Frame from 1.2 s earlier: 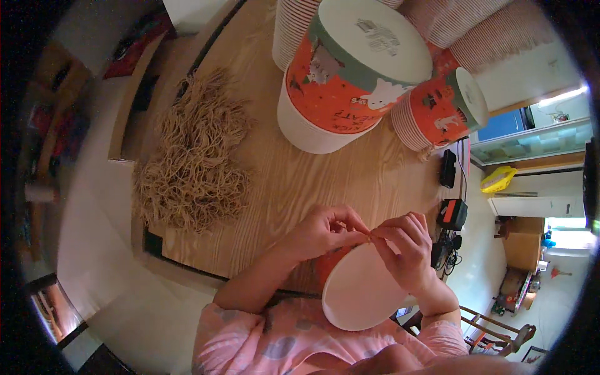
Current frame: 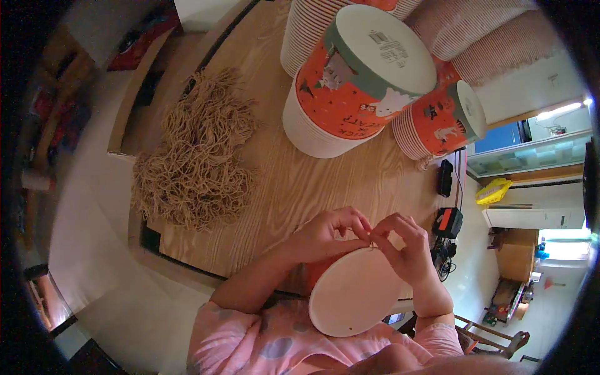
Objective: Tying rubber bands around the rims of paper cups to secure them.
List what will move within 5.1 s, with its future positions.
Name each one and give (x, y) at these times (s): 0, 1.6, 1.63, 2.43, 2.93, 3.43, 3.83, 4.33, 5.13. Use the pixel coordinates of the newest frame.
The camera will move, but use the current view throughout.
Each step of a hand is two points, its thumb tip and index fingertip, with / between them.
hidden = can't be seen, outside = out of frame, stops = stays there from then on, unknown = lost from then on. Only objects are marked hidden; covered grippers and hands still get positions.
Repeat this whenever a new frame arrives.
left hand: (365, 248)/(363, 241) (365, 233)/(371, 235) (364, 233)/(370, 235) (359, 235)/(371, 233) (361, 231)/(371, 232) (362, 234)/(365, 232) (356, 231)/(357, 226) (357, 242)/(359, 230) (355, 250)/(359, 240)

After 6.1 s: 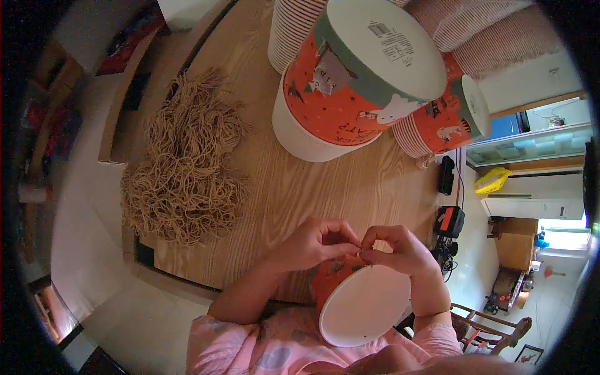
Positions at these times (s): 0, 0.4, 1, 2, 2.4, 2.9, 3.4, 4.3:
piece of tan twine: (359, 253) (357, 250) (362, 257) (362, 242) (365, 244) (364, 238) (362, 235) (357, 249)
left hand: (353, 251)/(356, 244) (357, 258)/(358, 244) (355, 257)/(358, 247) (351, 235)/(351, 233) (355, 232)/(357, 228) (352, 229)/(351, 226) (352, 227)/(351, 224) (355, 255)/(360, 246)
right hand: (365, 257)/(365, 254) (365, 255)/(363, 253) (366, 256)/(364, 256) (369, 254)/(368, 254) (363, 244)/(367, 234) (360, 244)/(365, 237) (359, 244)/(363, 237) (371, 265)/(368, 259)

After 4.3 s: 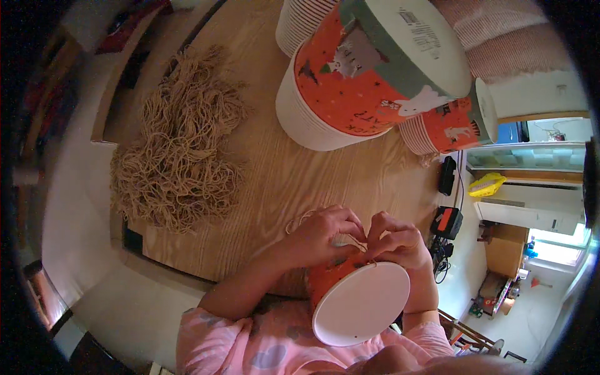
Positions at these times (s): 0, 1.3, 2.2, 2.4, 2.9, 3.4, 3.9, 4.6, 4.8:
orange paper bucket with white interior: (358, 299) (356, 297) (350, 290) (360, 286) (378, 274) (359, 320) (368, 335) (362, 330) (357, 336)
piece of tan twine: (356, 245) (362, 251) (361, 232) (362, 224) (406, 258) (366, 346) (378, 316) (359, 338) (350, 344)
left hand: (353, 251)/(359, 242) (356, 250)/(353, 244) (346, 216)/(344, 214) (323, 196)/(321, 195) (301, 229)/(305, 228) (426, 317)/(436, 300) (383, 314)/(376, 316) (361, 315)/(357, 314) (356, 319)/(353, 312)
right hand: (370, 262)/(368, 256) (373, 258)/(370, 256) (388, 258)/(397, 251) (400, 263)/(408, 260) (416, 279)/(415, 276) (385, 342)/(388, 336) (406, 298)/(386, 293) (377, 303)/(369, 298) (386, 307)/(380, 303)

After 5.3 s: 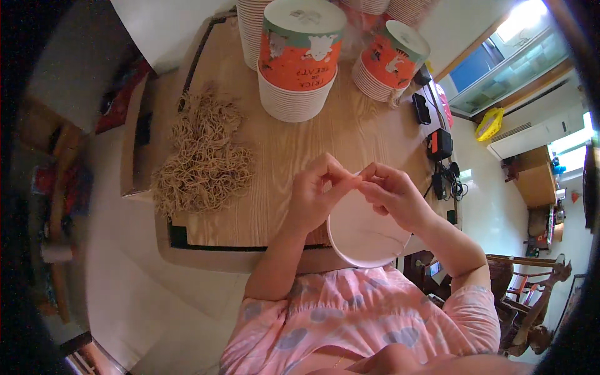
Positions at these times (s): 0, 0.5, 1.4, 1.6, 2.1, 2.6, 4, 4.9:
orange paper bucket with white interior: (368, 225) (363, 220) (369, 218) (374, 213) stops
piece of tan twine: (367, 232) (369, 229) (358, 223) (360, 219) (393, 221) (364, 207) (376, 208) (375, 210)
left hand: (356, 180)/(350, 179) (345, 179)/(349, 173) (342, 187)/(353, 178) (344, 186)/(352, 179) (345, 180)/(345, 178) (344, 174)/(347, 172) (353, 195)/(349, 176) (350, 189)/(344, 182)
right hand: (360, 186)/(357, 187) (360, 189)/(360, 195) (359, 185)/(358, 194) (358, 184)/(357, 192) (368, 188)/(364, 179) (323, 181)/(319, 176) (357, 184)/(356, 182) (362, 178)/(361, 173)

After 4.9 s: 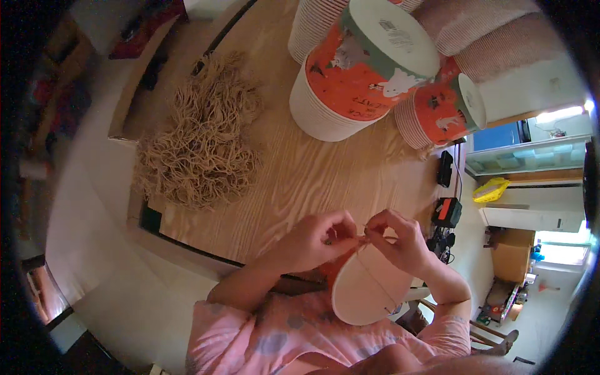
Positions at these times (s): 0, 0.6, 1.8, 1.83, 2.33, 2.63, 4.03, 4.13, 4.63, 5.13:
orange paper bucket with white interior: (369, 281) (367, 288) (362, 297) (360, 297) (351, 297) (355, 296) stops
piece of tan twine: (370, 274) (365, 282) (352, 253) (355, 255) (345, 274) (353, 278) (358, 291) stops
left hand: (355, 245)/(350, 234) (336, 235)/(340, 221) (353, 269)/(355, 253) (351, 266)/(354, 250) (351, 251)/(349, 243) (356, 248)/(358, 245) (358, 244)/(359, 242) (358, 244)/(360, 243) (355, 243)/(359, 244) (355, 249)/(356, 245)
right hand: (369, 236)/(371, 230) (370, 246)/(374, 241) (376, 246)/(381, 242) (375, 247)/(381, 242) (368, 242)/(370, 238) (364, 234)/(363, 233) (369, 253)/(374, 248) (369, 253)/(375, 249) (369, 258)/(370, 250) (373, 253)/(371, 247)

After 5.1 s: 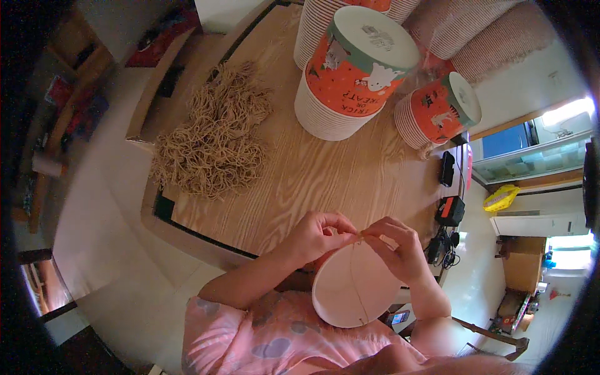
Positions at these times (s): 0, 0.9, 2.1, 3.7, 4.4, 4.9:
left hand: (354, 237)/(355, 234) (353, 235)/(354, 230) (349, 237)/(347, 227) (350, 240)/(346, 221) (356, 238)/(353, 219) (351, 236)/(347, 226)
right hand: (370, 240)/(368, 234) (366, 235)/(363, 233) (357, 233)/(359, 218) (357, 234)/(358, 232) stops

